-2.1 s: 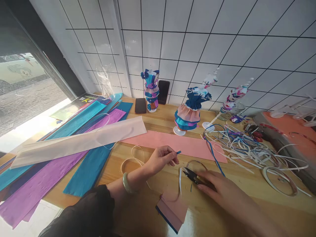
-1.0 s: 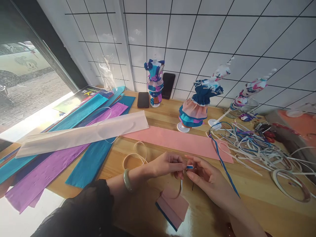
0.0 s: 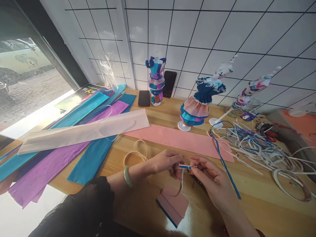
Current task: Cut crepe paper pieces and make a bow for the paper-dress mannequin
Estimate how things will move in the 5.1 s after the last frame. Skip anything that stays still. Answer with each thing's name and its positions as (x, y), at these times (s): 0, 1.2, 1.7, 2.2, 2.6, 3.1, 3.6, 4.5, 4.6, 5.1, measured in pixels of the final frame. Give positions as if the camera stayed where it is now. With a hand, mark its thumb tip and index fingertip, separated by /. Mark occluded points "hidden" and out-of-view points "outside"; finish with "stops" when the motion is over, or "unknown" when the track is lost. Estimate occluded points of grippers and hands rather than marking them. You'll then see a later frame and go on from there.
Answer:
pink and blue pleated paper bow with ribbon tie: (185, 167) (187, 162) (190, 162) (189, 160) (189, 159) (189, 161) (187, 168) (189, 161) stops
left hand: (187, 157)/(186, 169) (187, 165)/(189, 167) (189, 162)/(187, 166) (189, 161)/(187, 164) (189, 160)/(186, 162) (188, 159)/(187, 165) (189, 166)/(187, 165) (191, 166)/(191, 162) (192, 166)/(191, 162) (190, 164)/(193, 160)
right hand: (193, 166)/(189, 158) (191, 163)/(188, 164) (196, 159)/(188, 157) (194, 159)/(188, 159) (195, 159)/(189, 157) (195, 160)/(193, 156) (194, 163)/(190, 156) (193, 162)/(190, 163) stops

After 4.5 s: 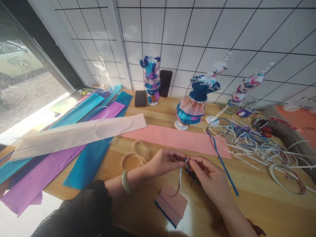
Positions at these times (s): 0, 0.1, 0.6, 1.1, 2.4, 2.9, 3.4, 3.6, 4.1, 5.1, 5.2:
left hand: (188, 166)/(188, 161) (189, 166)/(188, 161) (187, 164)/(190, 159) (185, 161)/(189, 160) (180, 157)/(183, 158) (180, 162)/(185, 162) (181, 156)/(184, 158) (182, 159)/(185, 161) (185, 158)/(184, 159) (187, 163)/(187, 162) (187, 162)/(187, 161)

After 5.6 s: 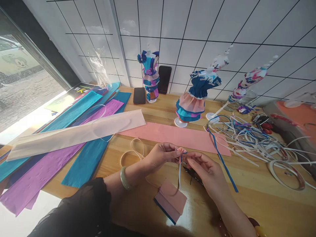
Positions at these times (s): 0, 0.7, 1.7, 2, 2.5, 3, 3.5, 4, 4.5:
left hand: (182, 152)/(185, 153) (184, 157)/(185, 157) (181, 150)/(182, 154) (179, 148)/(180, 151) (180, 149)/(181, 152) (180, 159)/(187, 154) (186, 159)/(187, 158) (188, 161)/(188, 160) (186, 162)/(189, 161)
right hand: (188, 159)/(186, 156) (188, 158)/(186, 160) (189, 157)/(186, 158) (186, 160)/(184, 160) (186, 161)/(183, 162) (189, 158)/(188, 164) (190, 157)/(188, 159) (189, 159)/(186, 157) (189, 160)/(187, 159)

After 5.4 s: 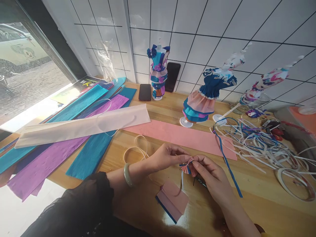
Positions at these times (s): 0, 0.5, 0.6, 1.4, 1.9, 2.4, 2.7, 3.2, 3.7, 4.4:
pink and blue pleated paper bow with ribbon tie: (187, 165) (189, 163) (189, 161) (191, 163) (192, 161) (191, 157) stops
left hand: (192, 159)/(194, 162) (189, 155)/(188, 157) (188, 155)/(186, 156) (190, 159)/(185, 159) (189, 155)/(186, 157) (187, 151)/(185, 155) (188, 152)/(191, 152) (190, 157)/(192, 159) (192, 166)/(193, 164) (191, 161)/(191, 160)
right hand: (194, 161)/(191, 166) (195, 159)/(192, 164) (196, 158)/(193, 163) (198, 157)/(193, 160) (197, 158)/(196, 164) (198, 157)/(195, 161) (199, 157)/(196, 162) (193, 158)/(191, 163) (193, 158)/(192, 162) (192, 159)/(191, 157)

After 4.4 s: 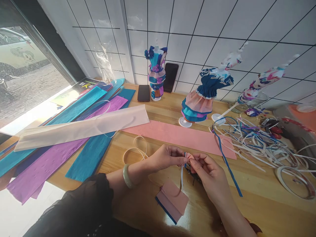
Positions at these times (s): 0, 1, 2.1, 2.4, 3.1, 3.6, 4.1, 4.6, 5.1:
left hand: (189, 161)/(190, 160) (187, 153)/(191, 155) (187, 162)/(190, 158) (188, 163)/(192, 158) (187, 160)/(191, 160) (190, 165)/(190, 165) (189, 166)/(190, 165) (190, 163)/(186, 165) (190, 166)/(190, 167)
right hand: (191, 159)/(190, 157) (185, 163)/(184, 161) (193, 161)/(192, 167) (193, 162)/(193, 168) (192, 161)/(192, 168) (190, 162)/(190, 169) (191, 162)/(191, 171) (189, 161)/(189, 170) (192, 163)/(194, 173)

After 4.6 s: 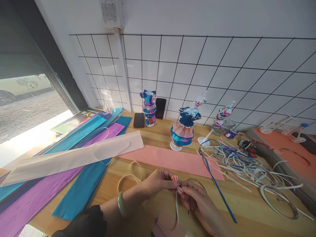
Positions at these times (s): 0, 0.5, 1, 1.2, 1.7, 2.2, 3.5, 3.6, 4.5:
pink and blue pleated paper bow with ribbon tie: (177, 184) (179, 185) (179, 182) (180, 184) (180, 186) (179, 181) (181, 179) stops
left hand: (180, 185)/(178, 189) (180, 188)/(182, 190) (181, 189)/(182, 183) (180, 189)/(183, 183) (180, 193)/(184, 185) (179, 188)/(181, 171) (178, 183)/(179, 170) (178, 184)/(178, 170) (179, 187)/(180, 173)
right hand: (179, 184)/(181, 194) (182, 185)/(185, 196) (183, 182)/(187, 193) (183, 183)/(188, 194) (184, 185)/(188, 194) (185, 179)/(179, 184) (185, 178)/(180, 187) (185, 178)/(180, 186) (182, 184)/(180, 185)

